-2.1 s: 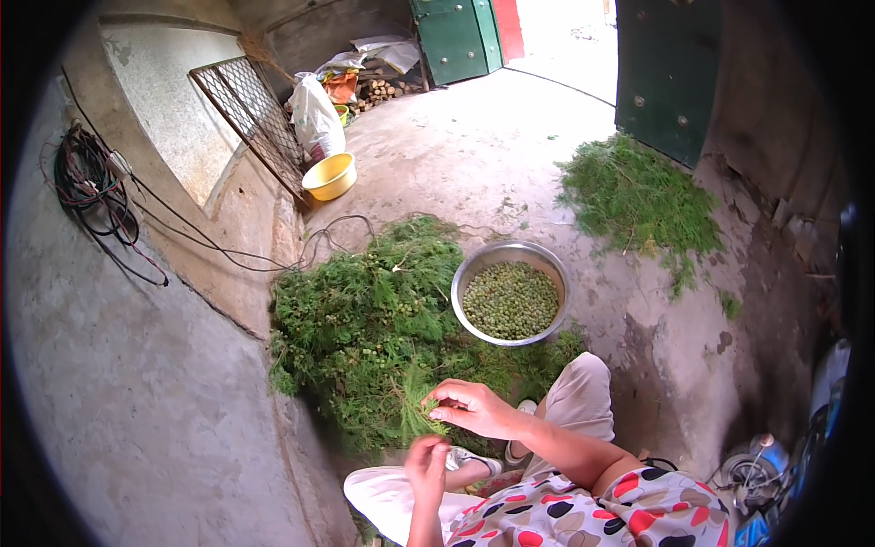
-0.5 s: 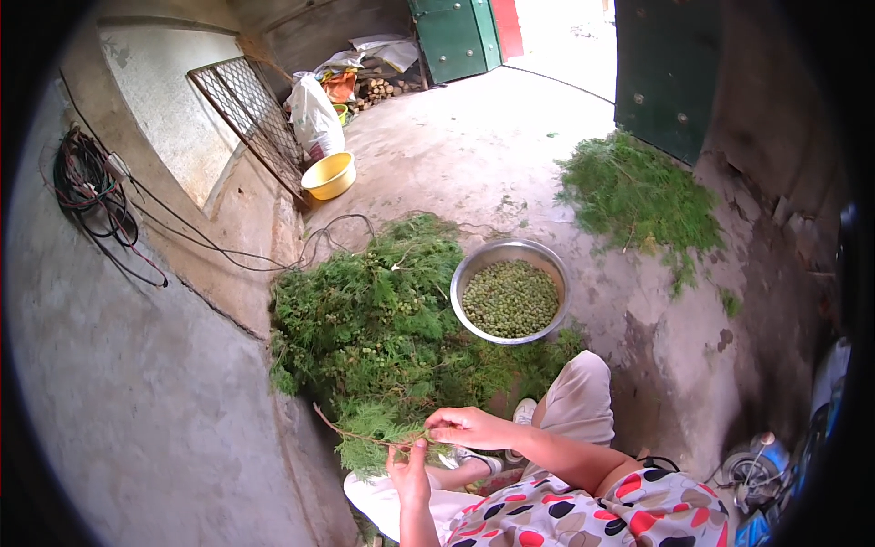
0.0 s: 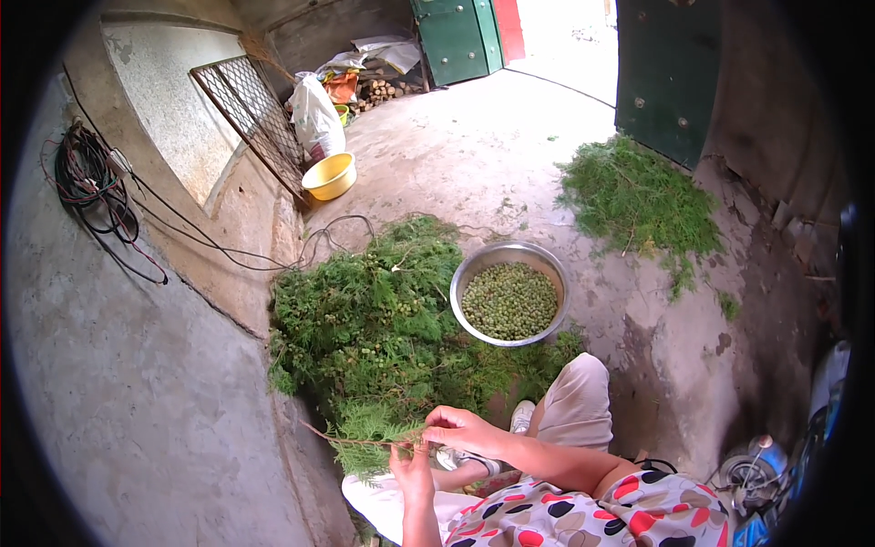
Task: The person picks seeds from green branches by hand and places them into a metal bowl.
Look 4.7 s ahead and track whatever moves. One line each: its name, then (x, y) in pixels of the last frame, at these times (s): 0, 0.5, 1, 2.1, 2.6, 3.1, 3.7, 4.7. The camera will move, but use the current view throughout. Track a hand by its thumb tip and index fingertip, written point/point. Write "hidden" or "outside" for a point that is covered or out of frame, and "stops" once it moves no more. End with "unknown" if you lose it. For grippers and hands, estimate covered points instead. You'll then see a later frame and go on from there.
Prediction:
small green sprig with brown stem: (372, 439) (370, 440) (408, 422) (428, 446) (448, 449) (626, 51) hidden hidden
left hand: (422, 437)/(415, 431) (406, 437)/(401, 433) (447, 435)/(450, 435) (440, 481)/(440, 484) (406, 467)/(400, 453) (398, 466)/(392, 454) (345, 450)/(345, 441) (407, 395)/(403, 394)
right hand: (428, 432)/(423, 429) (483, 379)/(478, 384) (470, 358)/(455, 350) (470, 424)/(456, 402) (488, 425)/(481, 431) (650, 191)/(638, 183) (470, 330)/(461, 325) (431, 352)/(425, 352)

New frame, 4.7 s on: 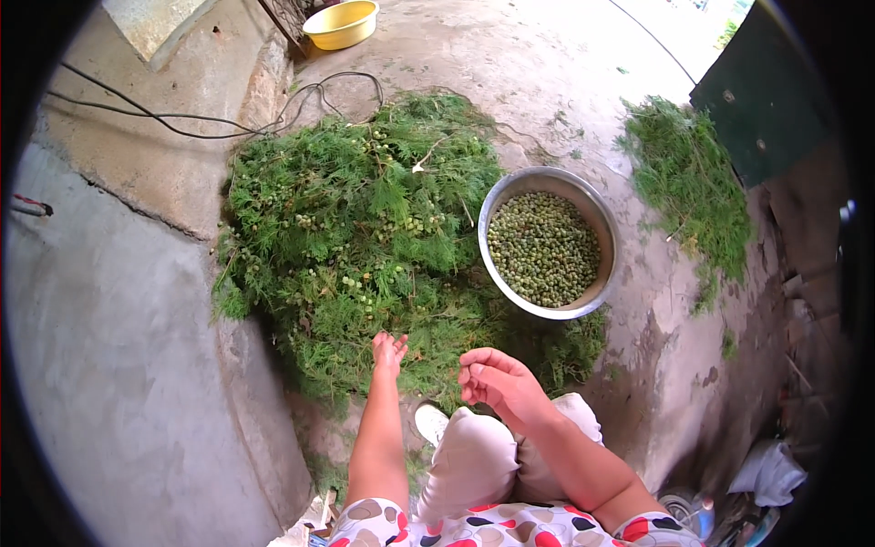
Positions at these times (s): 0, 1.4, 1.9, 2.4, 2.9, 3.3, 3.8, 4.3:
leafy green branch with pale seeds: hidden (246, 350) (320, 443) (374, 457) (406, 416) (443, 411) (480, 393) (471, 403)
left hand: (390, 335)/(385, 329) (262, 394)/(268, 394) (309, 455)/(335, 463) (374, 481)/(400, 476) (441, 449)/(436, 443) (466, 462)/(450, 464) (458, 456)/(448, 421) (469, 439)/(468, 421)
right hand: (478, 366)/(467, 362) (459, 381)/(445, 371) (496, 433)/(479, 414) (539, 458)/(480, 428) (458, 488)/(461, 470) (466, 454)/(460, 436) (494, 423)/(490, 403) (482, 439)/(475, 424)

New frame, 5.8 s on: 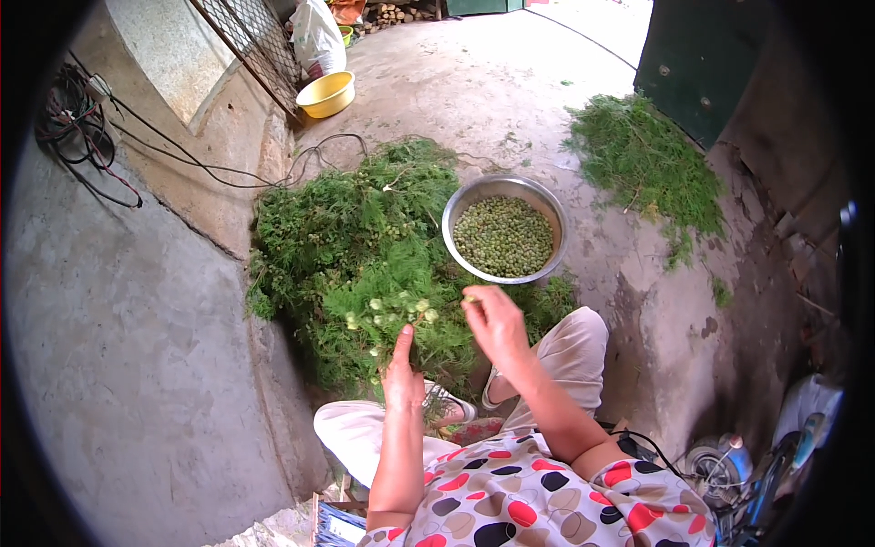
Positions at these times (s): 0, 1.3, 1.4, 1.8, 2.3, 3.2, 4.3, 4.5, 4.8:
leafy green branch with pale seeds: (392, 315) (401, 312) (404, 310) (410, 313) (395, 292) (394, 308) stops
left hand: (404, 326)/(414, 324) (410, 333)/(393, 313) (410, 332)/(391, 310) (423, 329)/(390, 303) (401, 313)/(379, 291) (409, 324)/(390, 306) (397, 332)/(378, 314) (389, 330)/(379, 311) (385, 321)/(384, 310)
right hand: (471, 302)/(473, 291) (418, 376)/(419, 356) (420, 372)/(421, 354) (426, 368)/(422, 353) (416, 399)/(413, 385) (419, 368)/(426, 355) (406, 365)/(408, 340) (409, 372)/(411, 353) (412, 389)/(412, 376)

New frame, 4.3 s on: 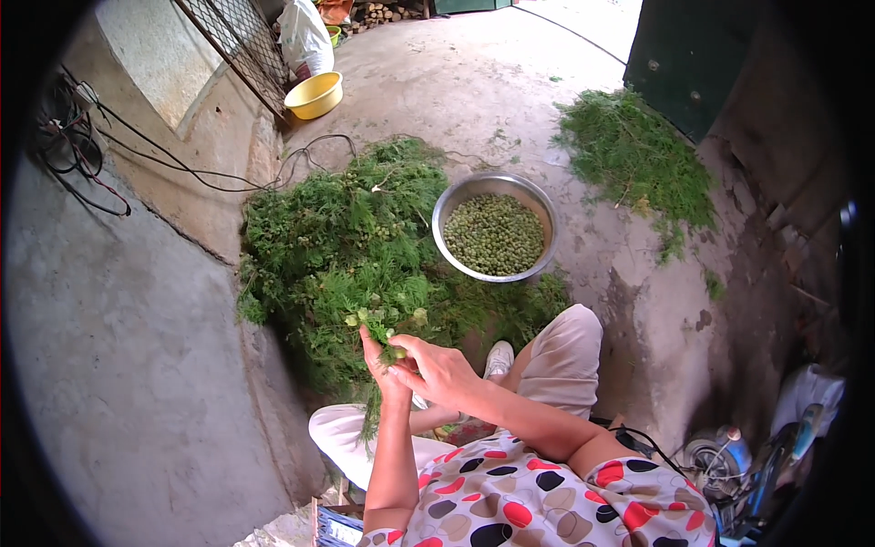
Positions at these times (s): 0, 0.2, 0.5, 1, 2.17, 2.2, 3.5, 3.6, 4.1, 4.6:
leafy green branch with pale seeds: (381, 317) (379, 320) (385, 318) (365, 315) (380, 323) (371, 322) (384, 337) (386, 338) (374, 332) (389, 329)
left hand: (387, 336)/(367, 318) (379, 334)/(368, 316) (375, 325)/(373, 314) (383, 330)/(363, 322) (404, 338)/(385, 330) (394, 337)/(375, 333) (417, 351)/(404, 336) (422, 350)/(413, 334) (381, 335)/(373, 333) (409, 339)/(409, 327)
right hand: (397, 370)/(398, 345) (400, 377)/(402, 357) (404, 394)/(403, 381) (490, 256)/(489, 232) (425, 353)/(418, 346) (424, 358)/(417, 351) (422, 346)/(413, 327) (427, 343)/(419, 320) (453, 324)/(453, 308) (444, 317)/(438, 293)

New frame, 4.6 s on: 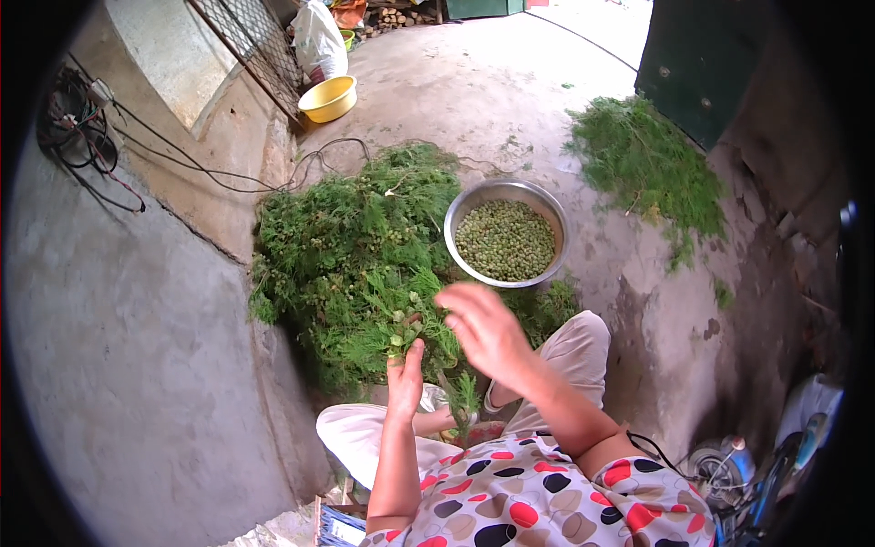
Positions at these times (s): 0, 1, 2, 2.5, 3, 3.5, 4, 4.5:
leafy green branch with pale seeds: (399, 331) (404, 340) (400, 356) (381, 350) (387, 342) (387, 340) (395, 338) (389, 345)
left hand: (418, 341)/(418, 329) (434, 363)/(420, 343) (419, 373)/(410, 360) (403, 361)/(394, 346) (393, 352)/(388, 335) (414, 355)/(399, 336) (412, 364)/(407, 358) (404, 372)/(404, 371)
right hand: (454, 319)/(448, 296) (441, 343)/(433, 332) (426, 345)/(409, 350) (433, 345)/(417, 339) (512, 211)/(515, 184) (411, 363)/(414, 344) (422, 360)/(429, 351) (423, 365)/(416, 353)

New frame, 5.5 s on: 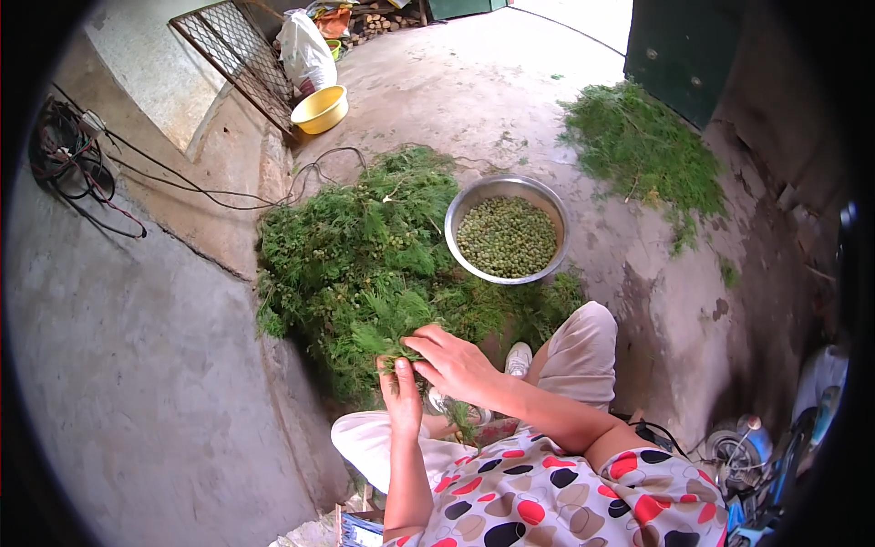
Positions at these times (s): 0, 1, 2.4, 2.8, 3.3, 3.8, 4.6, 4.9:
leafy green branch with pale seeds: (396, 339) (404, 355) (392, 342) (400, 336) (402, 351) (402, 347) (409, 348) (410, 351)
left hand: (400, 360)/(397, 346) (443, 373)/(435, 361) (389, 358)/(379, 350) (404, 358)/(392, 346) (424, 371)/(408, 353) (426, 365)/(413, 353) (405, 359)/(401, 353) (409, 362)/(403, 352)
right hand: (419, 364)/(411, 344) (440, 371)/(444, 357) (482, 284)/(477, 258) (438, 370)/(432, 359) (426, 365)/(419, 344) (431, 363)/(429, 347) (481, 354)/(492, 347) (509, 256)/(507, 239)

